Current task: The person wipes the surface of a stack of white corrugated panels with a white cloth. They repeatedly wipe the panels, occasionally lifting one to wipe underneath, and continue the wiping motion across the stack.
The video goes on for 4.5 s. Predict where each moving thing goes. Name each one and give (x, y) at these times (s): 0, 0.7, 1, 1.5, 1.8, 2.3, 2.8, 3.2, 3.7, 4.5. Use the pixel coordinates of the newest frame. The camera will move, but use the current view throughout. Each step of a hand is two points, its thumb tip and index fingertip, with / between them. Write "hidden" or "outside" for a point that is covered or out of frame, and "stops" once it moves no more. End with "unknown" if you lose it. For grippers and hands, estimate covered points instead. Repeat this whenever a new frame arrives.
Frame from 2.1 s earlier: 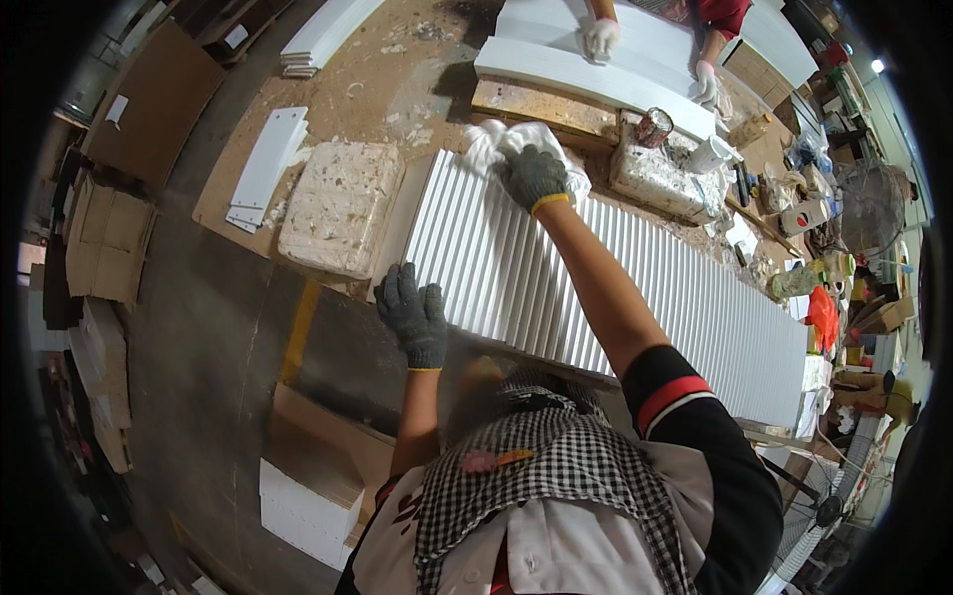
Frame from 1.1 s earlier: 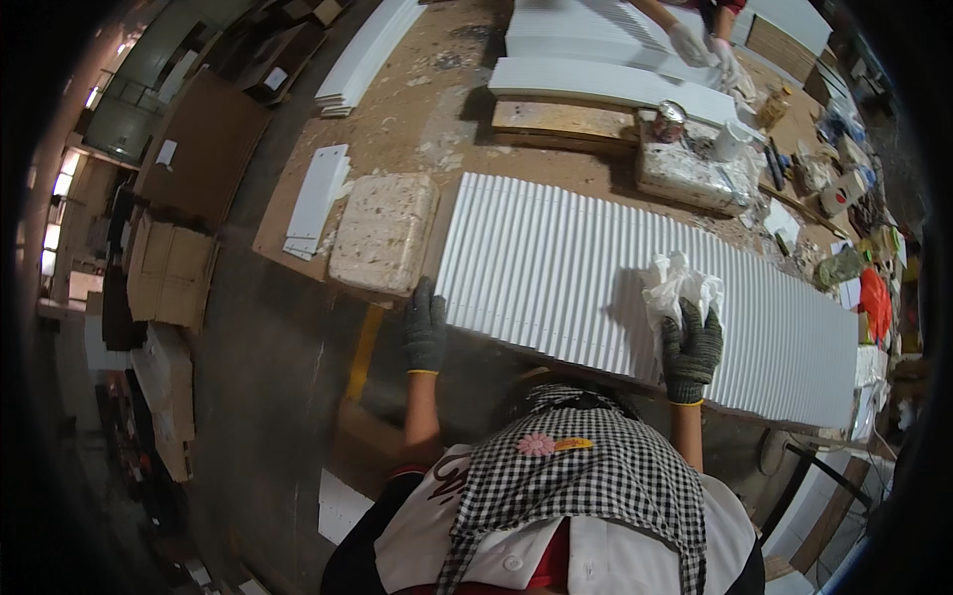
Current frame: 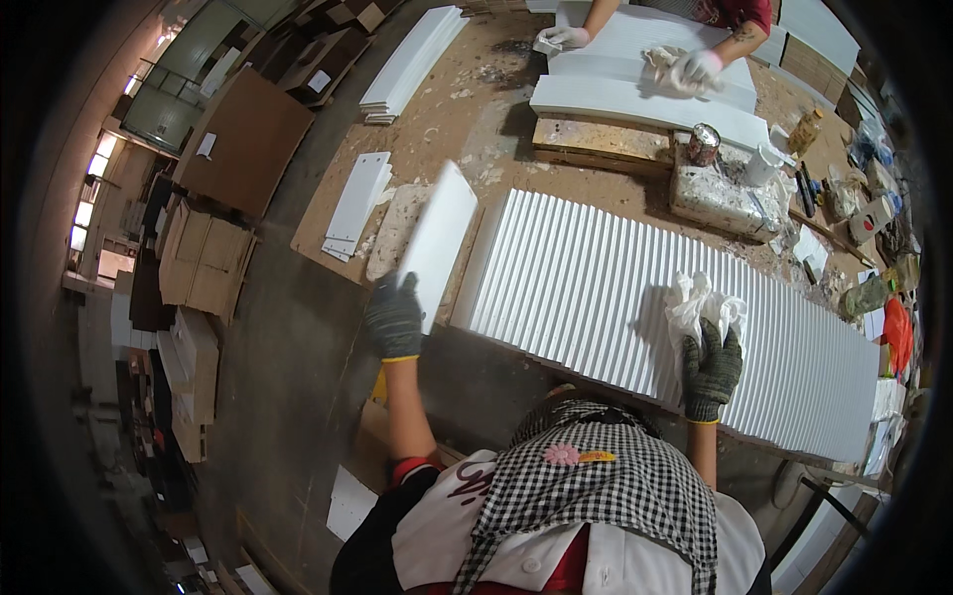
crumpled white cloth: (701, 309) (704, 308) (704, 308) (705, 307) (706, 307) (672, 296) (647, 216) (658, 269) stops
white panel with drilled holes: (436, 242) (433, 256) (437, 255) (393, 267) (415, 259) (468, 248) (474, 237) (482, 229) (478, 250) (490, 253)
long stack of white panels: (692, 312) (692, 312) (692, 312) (692, 312) (692, 312) (692, 312) (692, 312) (692, 312) (755, 365) (730, 347)
left hand: (414, 283)/(400, 278) (403, 323)/(406, 316) (403, 328)/(406, 325) (442, 329)/(437, 341) (385, 317)/(395, 312) (448, 281)/(435, 281) (460, 281)/(447, 267) (508, 260)/(493, 235) (559, 286)/(547, 254) (558, 287)/(546, 254)
right hand: (690, 340)/(710, 319) (693, 341)/(712, 320) (692, 342)/(712, 319) (695, 339)/(713, 318) (693, 341)/(713, 321) (653, 344)/(671, 313) (612, 227)/(627, 213) (695, 335)/(699, 315) (855, 417)/(864, 426) (845, 423)/(839, 431)

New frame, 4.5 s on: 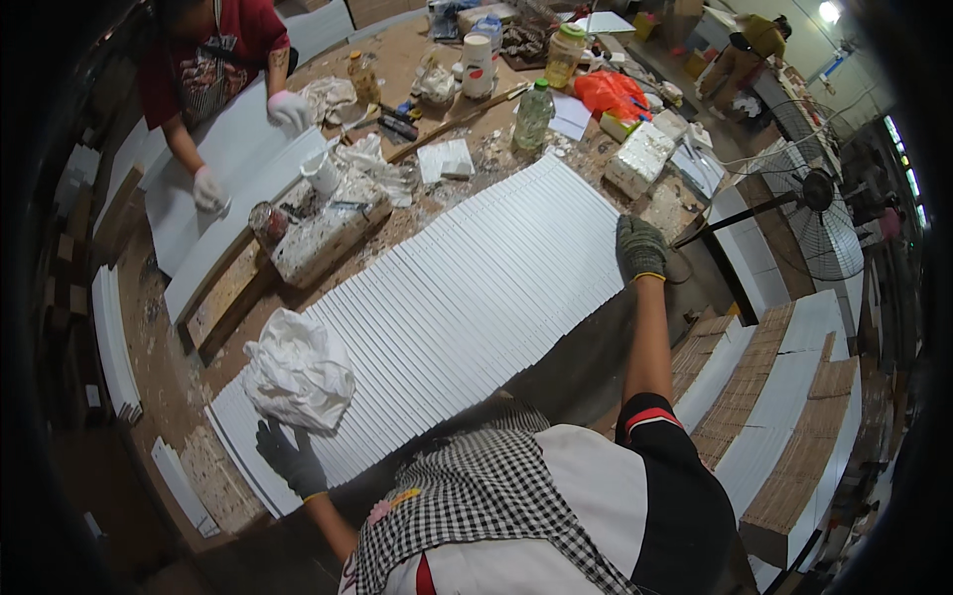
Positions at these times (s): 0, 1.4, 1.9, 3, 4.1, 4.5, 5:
crumpled white cloth: (298, 372) (298, 372) (298, 372) (263, 417) (252, 447) stops
white panel with drilled holes: (240, 461) (221, 477) stops
long stack of white panels: (439, 320) (379, 347) (362, 353) stops
small metal scraper blade: (347, 205) (347, 205) (347, 205) (348, 203) (326, 332) (332, 343) (326, 343)
left hand: (298, 428)/(270, 417) (253, 490)/(232, 490) (249, 479)/(230, 478) (319, 442)/(270, 438) (287, 470)/(287, 480) stops
right hand: (625, 217)/(630, 224) (562, 244)/(579, 239) (284, 412)/(255, 370) (357, 202)/(357, 192) (358, 322)/(348, 314) (361, 325)/(350, 319) (364, 332)/(347, 327)

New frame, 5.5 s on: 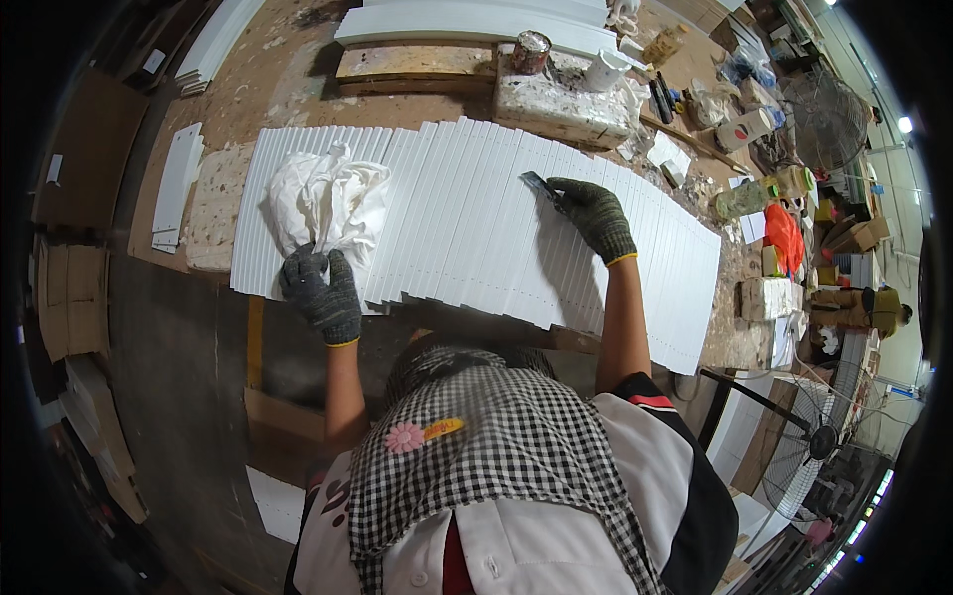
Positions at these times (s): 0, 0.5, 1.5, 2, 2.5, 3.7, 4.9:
crumpled white cloth: (328, 204) (328, 204) (329, 202) (327, 202) (326, 203) (343, 196) (198, 218)
small metal scraper blade: (536, 184) (537, 194) (519, 228) (595, 221) (571, 227) (462, 172) (267, 199)
left hand: (333, 254)/(324, 262) (332, 254)/(323, 263) (333, 253)/(324, 263) (331, 251)/(322, 261) (330, 250)/(319, 260) (333, 239)/(315, 231) (215, 230)/(201, 237)
right hand: (559, 203)/(550, 185) (558, 205)/(550, 191) (540, 236)/(531, 224) (608, 239)/(602, 219) (586, 242)/(578, 228) (496, 178)/(494, 171) (329, 189)/(328, 177)

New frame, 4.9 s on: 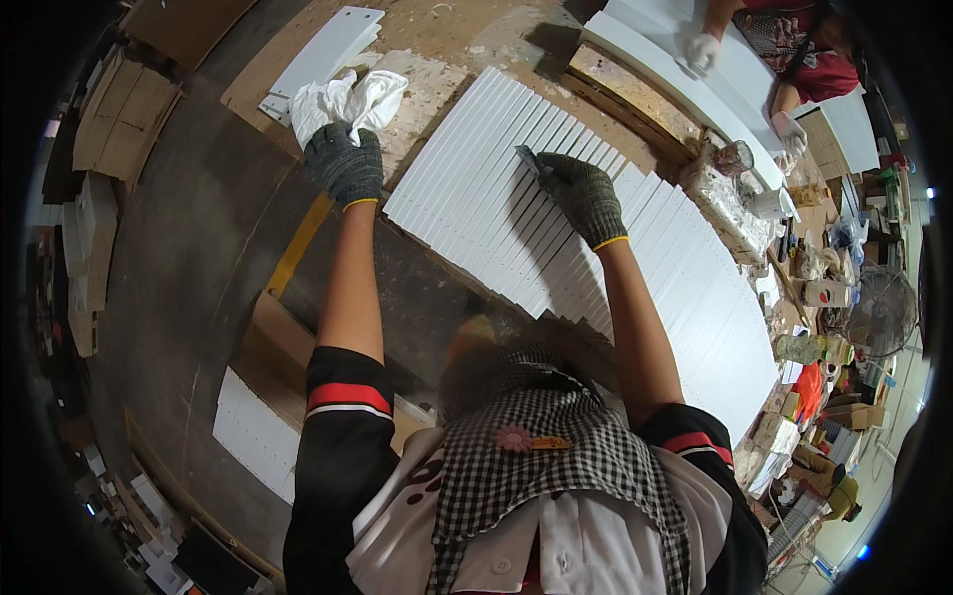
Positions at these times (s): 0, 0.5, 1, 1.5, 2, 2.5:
small metal scraper blade: (529, 159) (519, 175) (545, 136) (533, 153) (561, 117) (561, 116)
right hand: (543, 175)/(540, 159) (539, 188)/(532, 174) (557, 153)/(549, 142) (554, 161)/(544, 147) (572, 129)/(568, 118) (572, 130)/(568, 116)

